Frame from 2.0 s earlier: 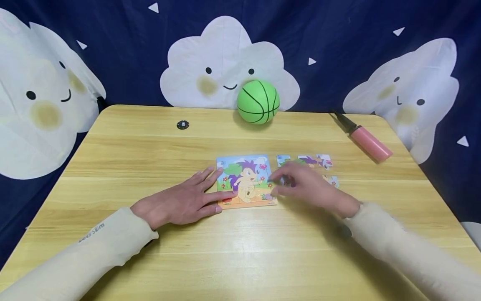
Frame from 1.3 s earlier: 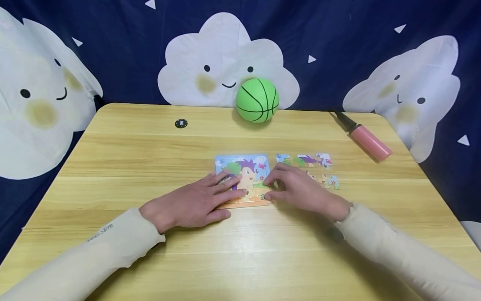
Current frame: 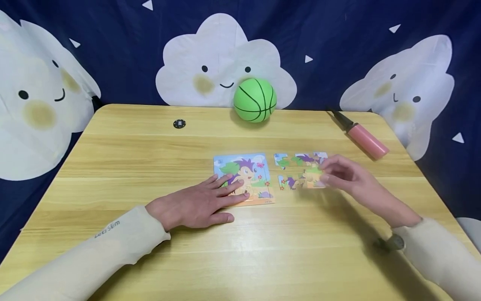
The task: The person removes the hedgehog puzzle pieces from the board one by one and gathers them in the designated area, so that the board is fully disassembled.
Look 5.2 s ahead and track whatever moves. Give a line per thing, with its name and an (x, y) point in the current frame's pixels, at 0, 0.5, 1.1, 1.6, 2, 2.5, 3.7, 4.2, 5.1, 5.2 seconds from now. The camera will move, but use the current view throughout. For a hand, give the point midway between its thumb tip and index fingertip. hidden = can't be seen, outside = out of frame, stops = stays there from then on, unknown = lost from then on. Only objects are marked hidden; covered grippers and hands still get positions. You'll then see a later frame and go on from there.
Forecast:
puzzle corner piece with green grass and purple rock: (315, 176) (337, 197) stops
beige puzzle piece with hedgehog belly: (244, 193) (244, 193) (244, 193) (244, 193) (244, 193) (244, 193) (244, 193) (244, 193) (287, 187) (296, 190)
right hand: (319, 175) (344, 195) (341, 201) (340, 202) (337, 194) (290, 183) (246, 197) (246, 195) (293, 184) (302, 185)

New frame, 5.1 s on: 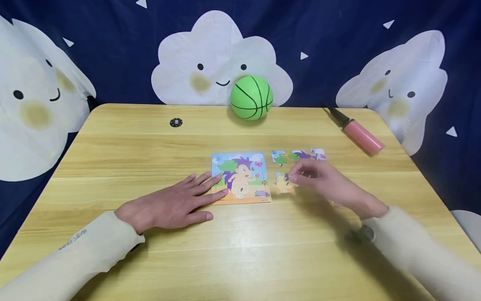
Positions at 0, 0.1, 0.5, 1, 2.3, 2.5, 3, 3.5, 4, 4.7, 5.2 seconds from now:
beige puzzle piece with hedgehog belly: (283, 183) (292, 186) (309, 198) (309, 202) (311, 203) (311, 203) (309, 201) hidden hidden hidden hidden
puzzle corner piece with red mushroom: hidden hidden hidden hidden hidden hidden hidden (219, 194) (219, 194) (220, 195) (248, 185)
right hand: (290, 180) (298, 182) (315, 191) (317, 194) (315, 203) (314, 203) (302, 190) (246, 188) (227, 188) (226, 190) (254, 181)

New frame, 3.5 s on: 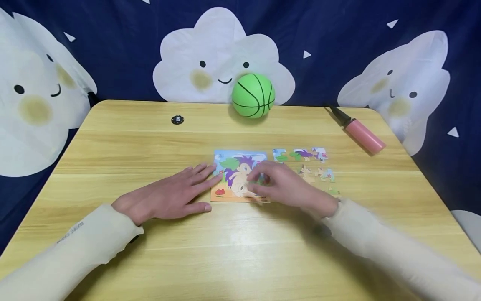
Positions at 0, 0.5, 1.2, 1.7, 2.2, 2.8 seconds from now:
puzzle corner piece with red mushroom: (221, 191) (221, 191) (222, 193) (250, 183) (285, 198) hidden
right hand: (248, 187) (229, 187) (228, 188) (256, 179) (289, 193) unknown

